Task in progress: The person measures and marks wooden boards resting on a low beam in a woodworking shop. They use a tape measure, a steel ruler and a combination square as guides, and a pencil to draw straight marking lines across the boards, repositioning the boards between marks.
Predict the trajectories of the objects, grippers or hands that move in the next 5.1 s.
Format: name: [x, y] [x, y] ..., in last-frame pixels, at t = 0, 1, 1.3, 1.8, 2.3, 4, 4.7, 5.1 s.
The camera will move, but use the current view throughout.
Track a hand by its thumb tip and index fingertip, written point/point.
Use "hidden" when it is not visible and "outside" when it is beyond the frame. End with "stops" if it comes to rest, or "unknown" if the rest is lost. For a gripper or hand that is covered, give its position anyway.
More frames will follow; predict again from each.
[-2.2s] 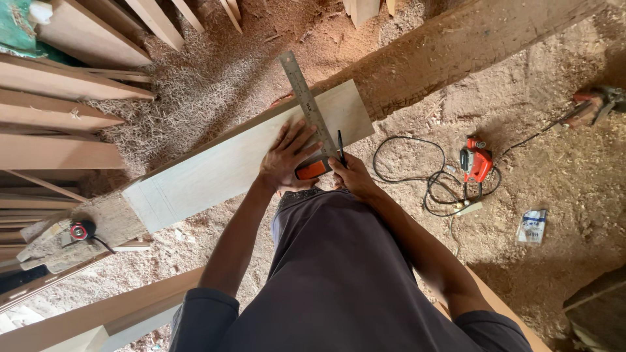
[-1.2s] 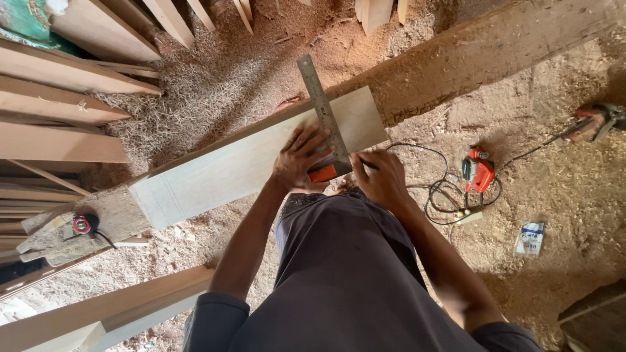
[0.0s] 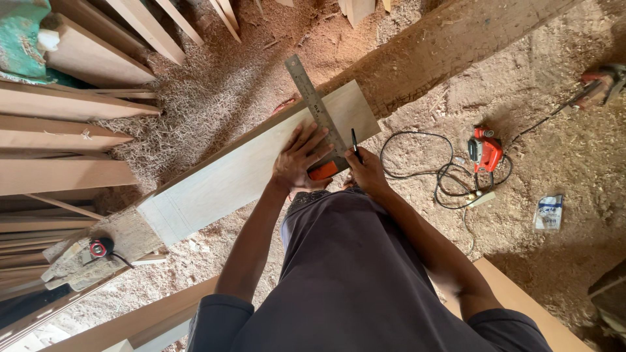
steel try square with orange handle: [325, 127] [323, 129] [336, 117] [337, 117] [340, 116] [417, 37] [419, 39] [416, 44]
black marking pencil: [355, 146] [372, 153] [372, 142] [374, 140] [375, 95] [430, 65] [435, 71] [411, 104]
left hand: [336, 181]/[339, 142] [332, 179]/[334, 150] [349, 172]/[353, 146] [346, 172]/[354, 144] [352, 173]/[357, 142] unknown
right hand: [345, 148]/[344, 156] [360, 154]/[358, 164] [358, 143]/[357, 147] [359, 140]/[360, 144] [366, 85]/[358, 86] [408, 60]/[453, 41] [416, 67]/[460, 48] [371, 94]/[370, 101]

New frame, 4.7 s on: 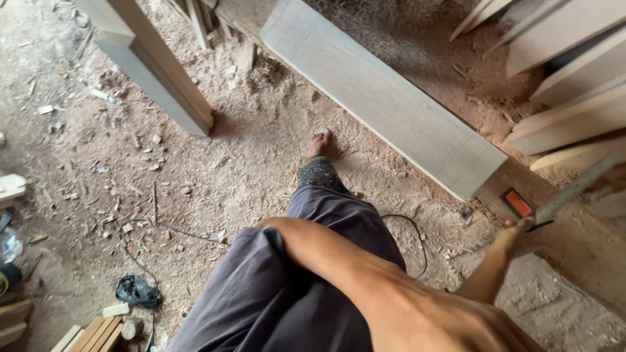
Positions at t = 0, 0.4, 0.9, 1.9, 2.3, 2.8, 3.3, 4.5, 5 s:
black marking pencil: [539, 226] [499, 216] [452, 204] [406, 171] [404, 159] [378, 159] [341, 114] [485, 191] [518, 207]
pale board with cross lines at both ends: [379, 100] [379, 100] [346, 115] [277, 127] [258, 123] [228, 89] [297, 57] [478, 121] [519, 162]
left hand: outside [378, 192]/[385, 184] [298, 102]/[327, 115] [255, 130]/[281, 102] [233, 112]/[267, 106] [219, 78]/[245, 77] [287, 61]/[323, 66] [406, 141]/[411, 120] [388, 142]/[443, 92]
right hand: [541, 206]/[570, 240] [505, 174]/[491, 177] [452, 190]/[447, 200] [400, 160]/[393, 176] [395, 156]/[395, 161] [357, 152]/[374, 141] [320, 118]/[353, 103] [463, 172]/[475, 191] [509, 182]/[506, 193]

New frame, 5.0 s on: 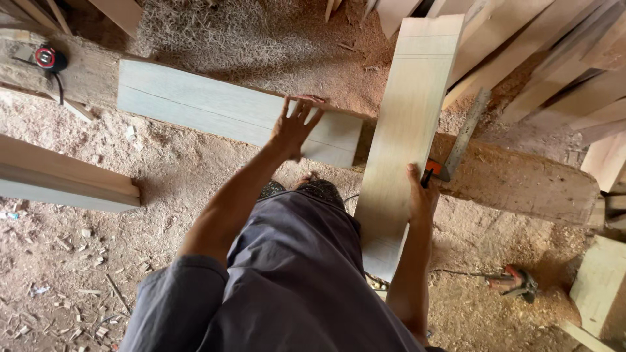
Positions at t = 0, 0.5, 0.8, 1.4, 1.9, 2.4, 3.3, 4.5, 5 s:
black marking pencil: [426, 178] [412, 156] [406, 159] [340, 154] [186, 218] [186, 235] [200, 256] [90, 222] [97, 226]
pale board with cross lines at both ends: [409, 142] [390, 131] [394, 128] [372, 124] [362, 163] stops
pale board with a lengthwise line: [240, 112] [179, 96] stops
pale board with a reddish stain: [64, 194] [64, 194] [64, 194] [64, 194] [64, 194] [10, 190] [120, 214] [26, 195] [114, 181]
left hand: [298, 163]/[322, 100] [246, 149]/[252, 97] [245, 188]/[235, 157] [184, 214]/[175, 206] outside outside [95, 230]/[97, 209] outside [98, 210]/[151, 193]
right hand: [409, 161]/[414, 166] [399, 139]/[405, 149] [393, 144]/[405, 147] [333, 149]/[340, 143] [181, 213]/[185, 206] [180, 233]/[187, 225] [194, 249]/[201, 243] [62, 250]/[93, 220] [64, 243]/[108, 219]

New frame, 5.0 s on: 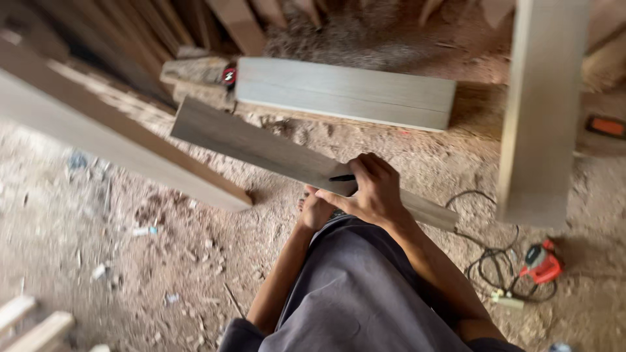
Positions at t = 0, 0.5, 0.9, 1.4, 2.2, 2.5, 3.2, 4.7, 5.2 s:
black marking pencil: [342, 178] [390, 155] [416, 178] [453, 218] [431, 207] [416, 200] [552, 115] [422, 55] [382, 112]
pale board with cross lines at both ends: [543, 103] [543, 103] [543, 103] [543, 103] [543, 103] [543, 103] [548, 93] [381, 58] [370, 94]
pale board with a reddish stain: [303, 161] [293, 87] [395, 129] [343, 106] [355, 94] [341, 83] [333, 36] stops
left hand: [307, 181]/[339, 168] [320, 176]/[322, 151] [340, 174]/[320, 153] [346, 121]/[326, 99] [334, 125]/[344, 66] [325, 126]/[340, 56] [337, 123]/[333, 78] [327, 159]/[322, 157] [304, 119]/[308, 121]
right hand: [319, 193]/[348, 173] [350, 176]/[367, 150] [392, 174]/[395, 160] [439, 214]/[438, 208] [418, 205]/[418, 204] [405, 200]/[411, 197] [511, 123]/[563, 107] [423, 102]/[415, 43] [377, 106]/[352, 93]

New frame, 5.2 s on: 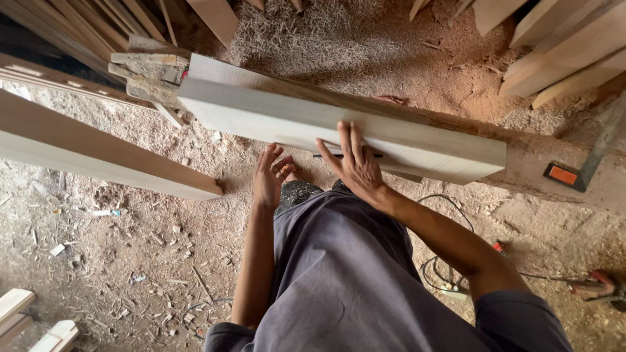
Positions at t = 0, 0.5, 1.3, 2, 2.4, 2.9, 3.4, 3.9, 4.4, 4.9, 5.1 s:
black marking pencil: [347, 155] [368, 166] [386, 227] [472, 209] [447, 200] [429, 184] [432, 185] [425, 189] stops
pale board with cross lines at both ends: [337, 132] [339, 142] [268, 138] [324, 117] [311, 112] [323, 115] [320, 113] [320, 117] [306, 116] [312, 117] [314, 118]
left hand: [268, 149]/[273, 144] [272, 143]/[275, 143] [263, 154]/[266, 152] [325, 166]/[371, 114] [326, 161]/[369, 107] [194, 102]/[162, 68] [205, 106]/[179, 74] [203, 103]/[182, 85] [200, 93]/[180, 78] stops
right hand: [344, 144]/[317, 135] [335, 160]/[319, 150] [377, 195]/[379, 186] [461, 187]/[457, 181] [430, 187]/[437, 180] [409, 179]/[426, 171] [406, 179]/[422, 172] [403, 176]/[411, 171] [408, 173]/[413, 168] [412, 177]/[418, 172] [411, 175]/[417, 174]

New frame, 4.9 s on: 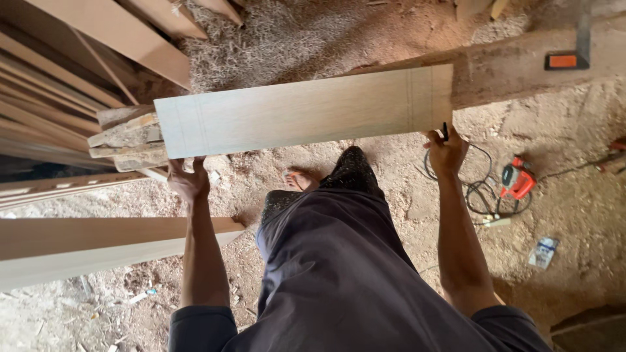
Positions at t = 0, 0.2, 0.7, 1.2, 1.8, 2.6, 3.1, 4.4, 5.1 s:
black marking pencil: [445, 132] [445, 133] [440, 133] [437, 137] [477, 129] [472, 123] [471, 115] hidden [465, 126]
pale board with cross lines at both ends: [308, 111] [310, 112] [311, 111] [310, 110] [350, 107] [335, 110] [349, 104] [344, 103] [337, 102]
left hand: [196, 135]/[171, 130] [200, 134]/[169, 129] [225, 134]/[201, 124] [220, 138]/[186, 125] [239, 150]/[233, 147] [255, 146]/[236, 131] [265, 143]/[241, 127] [256, 151]/[239, 131] [238, 156]/[219, 139]
right hand: [428, 125]/[431, 118] [426, 124]/[431, 120] [410, 121]/[416, 111] [408, 126]/[420, 107] [442, 120]/[460, 92] [447, 108]/[453, 97] [462, 97]/[461, 97] [446, 114]/[456, 101] [434, 111]/[457, 93]

